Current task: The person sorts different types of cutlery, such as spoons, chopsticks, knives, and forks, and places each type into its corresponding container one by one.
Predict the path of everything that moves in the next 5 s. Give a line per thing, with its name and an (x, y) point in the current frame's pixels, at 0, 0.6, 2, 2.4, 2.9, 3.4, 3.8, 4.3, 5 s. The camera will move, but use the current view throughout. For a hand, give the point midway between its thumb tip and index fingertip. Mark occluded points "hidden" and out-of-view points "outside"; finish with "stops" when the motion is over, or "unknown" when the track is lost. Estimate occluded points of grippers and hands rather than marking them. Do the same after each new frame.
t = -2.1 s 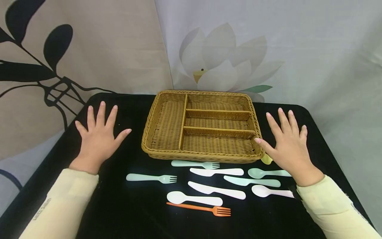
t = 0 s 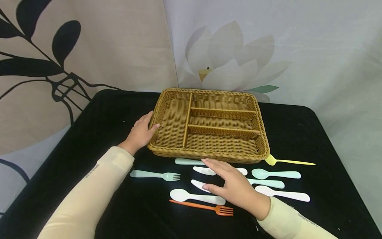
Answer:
orange plastic fork: (203, 207) (203, 207) (198, 193) (211, 171) (220, 147) (222, 139) (222, 140) (222, 143) (221, 146)
right hand: (200, 173) (191, 192) (197, 194) (209, 172) (219, 149) (221, 140) (220, 141) (218, 143) (218, 145)

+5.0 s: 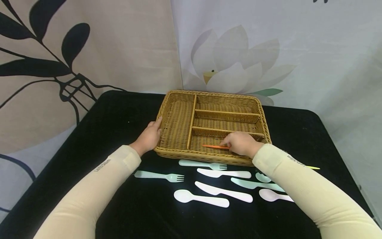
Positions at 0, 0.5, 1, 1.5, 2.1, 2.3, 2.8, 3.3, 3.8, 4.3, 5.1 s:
right hand: (222, 147) (221, 146) (214, 133) (200, 140) (180, 151) (174, 156) (163, 163) (157, 168) (154, 173) (155, 174) (159, 174)

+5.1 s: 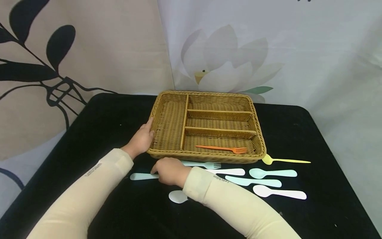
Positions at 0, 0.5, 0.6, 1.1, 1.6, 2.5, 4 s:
mint green plastic fork: (154, 177) (163, 174) (165, 174) (176, 173) (191, 161) (218, 143) (225, 145)
right hand: (153, 176) (161, 173) (162, 174) (172, 173) (186, 161) (214, 143) (222, 144)

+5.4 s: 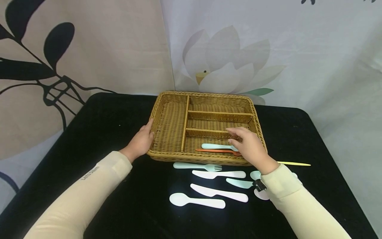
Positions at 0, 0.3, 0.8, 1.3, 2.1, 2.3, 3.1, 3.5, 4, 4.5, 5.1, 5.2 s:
white plastic knife: (218, 174) (218, 174) (218, 174) (218, 174) (218, 174) (218, 174) (218, 174) (218, 174) (235, 175) (219, 178) stops
right hand: (224, 135) (223, 137) (215, 147) (205, 157) (192, 170) (191, 169) (191, 170) (192, 170) (195, 170) stops

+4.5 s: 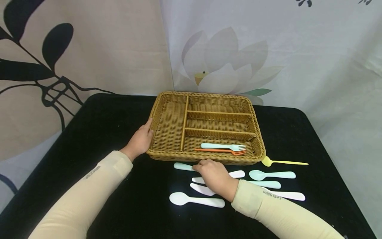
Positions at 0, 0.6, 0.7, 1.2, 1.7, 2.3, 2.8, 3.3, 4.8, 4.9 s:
mint green plastic fork: (193, 168) (197, 172) (199, 172) (209, 166) (215, 158) (221, 144) (223, 143) (223, 149) (223, 154) (223, 154)
right hand: (194, 169) (194, 171) (196, 170) (203, 165) (209, 157) (216, 144) (218, 144) (218, 149) stops

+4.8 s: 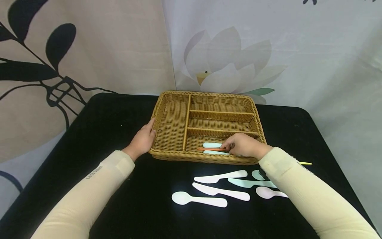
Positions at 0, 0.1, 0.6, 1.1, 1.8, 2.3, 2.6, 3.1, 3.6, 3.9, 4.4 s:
right hand: (222, 150) (222, 150) (224, 145) (227, 142) (224, 151) (220, 165) (216, 176) (209, 193) (207, 198) stops

